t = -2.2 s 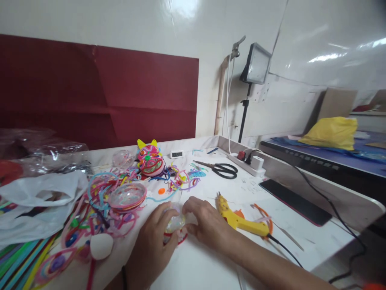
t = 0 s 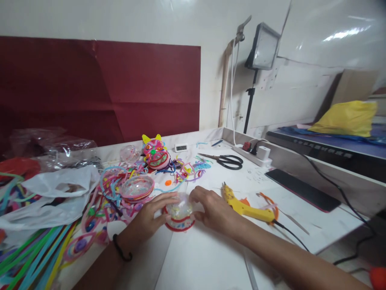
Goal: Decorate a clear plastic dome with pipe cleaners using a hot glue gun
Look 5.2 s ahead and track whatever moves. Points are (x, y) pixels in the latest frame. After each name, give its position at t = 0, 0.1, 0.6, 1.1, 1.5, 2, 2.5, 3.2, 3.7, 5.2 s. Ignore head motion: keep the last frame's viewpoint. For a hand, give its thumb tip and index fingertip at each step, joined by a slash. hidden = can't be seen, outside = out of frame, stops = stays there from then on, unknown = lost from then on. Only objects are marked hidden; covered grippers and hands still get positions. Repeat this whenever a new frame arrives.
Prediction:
left hand: (172, 214)/(180, 203) (172, 215)/(180, 202) (175, 215)/(179, 196) (178, 216)/(179, 197) (179, 216)/(179, 197) (175, 216)/(179, 197) (175, 216)/(179, 198) (175, 216)/(179, 197) (175, 216)/(179, 198) (173, 213)/(178, 198)
right hand: (198, 215)/(190, 205) (198, 215)/(189, 205) (199, 208)/(190, 202) (202, 207)/(191, 201) (202, 207)/(191, 201) (201, 209)/(191, 201) (200, 209)/(191, 200) stops

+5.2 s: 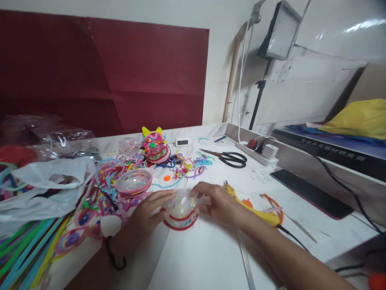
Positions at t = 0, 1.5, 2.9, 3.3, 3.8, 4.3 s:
left hand: (170, 210)/(176, 195) (175, 223)/(176, 192) (177, 223)/(180, 192) (175, 222)/(180, 192) (175, 222)/(180, 192) (177, 214)/(176, 188)
right hand: (197, 209)/(192, 198) (205, 208)/(199, 198) (203, 211)/(203, 218) (198, 211)/(198, 217) (197, 214)/(199, 220) (229, 214)/(230, 221)

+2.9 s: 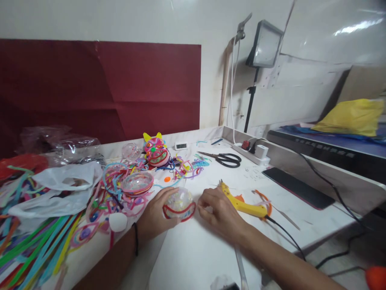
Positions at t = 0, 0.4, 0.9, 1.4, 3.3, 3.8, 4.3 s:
left hand: (177, 218)/(179, 191) (175, 217)/(179, 190) (175, 218)/(179, 191) (177, 210)/(175, 187) (179, 217)/(180, 188) (178, 223)/(180, 188) (185, 217)/(184, 193)
right hand: (200, 206)/(199, 212) (196, 206)/(195, 212) (194, 209)/(196, 214) (220, 206)/(220, 211) unknown

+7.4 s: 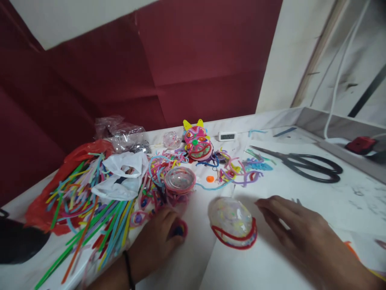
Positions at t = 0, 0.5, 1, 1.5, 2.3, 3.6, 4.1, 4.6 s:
pink teardrop eye with purple center: (139, 218) (141, 216) (144, 213) (178, 211) (203, 210) stops
clear plastic bowl with pink rim: (180, 180) (180, 180) (180, 180) (180, 180) (180, 180) (180, 180) (182, 181) (188, 177)
left hand: (182, 238)/(184, 223) (138, 215)/(148, 210) (145, 216)/(139, 221) (184, 204)/(183, 206) (227, 175)/(231, 171) (154, 179)/(158, 182) (172, 198)/(175, 193) (182, 186)/(178, 186)
right hand: (267, 212)/(257, 208) (273, 224)/(258, 212) (275, 224)/(258, 214) (270, 217)/(256, 218) (259, 215)/(258, 222) (266, 222)/(255, 228) (264, 221)/(257, 227) (267, 219)/(259, 227)

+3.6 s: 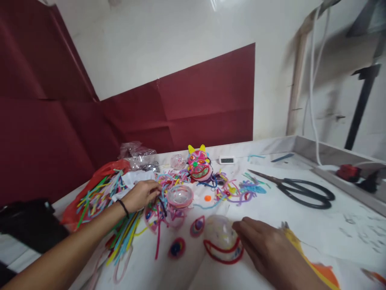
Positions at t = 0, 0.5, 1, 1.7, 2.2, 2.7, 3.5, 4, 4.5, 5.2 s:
pink teardrop eye with purple center: (198, 226) (198, 226) (198, 226) (198, 226) (198, 226) (198, 226) (198, 226) (187, 221) (203, 216) (234, 206)
pink teardrop eye with purple center: (178, 214) (178, 214) (178, 214) (178, 214) (178, 214) (178, 214) (176, 215) (165, 213) (161, 214) (196, 209)
left hand: (159, 191)/(161, 194) (172, 210)/(175, 206) (181, 201)/(178, 201) (171, 206)/(171, 209) (169, 220)/(173, 221) (178, 218)/(180, 211) (176, 220)/(178, 218) (167, 217)/(166, 214) (165, 217)/(164, 213) (200, 212)/(197, 206)
right hand: (243, 233)/(235, 239) (243, 233)/(237, 240) (246, 232)/(240, 240) (243, 234)/(238, 241) (242, 235)/(238, 242) (244, 235)/(241, 244) (225, 239)/(219, 247) (191, 228)/(188, 227) unknown

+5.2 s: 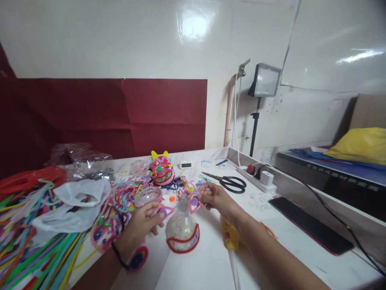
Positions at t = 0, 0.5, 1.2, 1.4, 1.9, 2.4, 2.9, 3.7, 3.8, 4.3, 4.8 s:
pink teardrop eye with purple center: (195, 201) (195, 214) (192, 212) (192, 212) (204, 208) (205, 220) stops
pink teardrop eye with purple center: (163, 212) (172, 220) (172, 223) (172, 222) (162, 217) (158, 224) (158, 228) stops
left hand: (168, 213)/(163, 209) (176, 218)/(171, 214) (173, 222)/(173, 216) (174, 220)/(172, 216) (162, 211)/(162, 209) (156, 215)/(159, 214) (127, 201)/(132, 201) (141, 211)/(146, 209) (141, 212)/(146, 209) (144, 215)/(149, 212) (146, 214)/(152, 211)
right hand: (195, 196)/(200, 193) (195, 213)/(196, 204) (192, 210)/(195, 204) (192, 208)/(194, 203) (201, 203)/(202, 200) (207, 210)/(202, 211) (209, 205)/(203, 205) (207, 203)/(202, 208) (207, 205)/(202, 209) (174, 200)/(173, 195) (167, 197)/(167, 193)

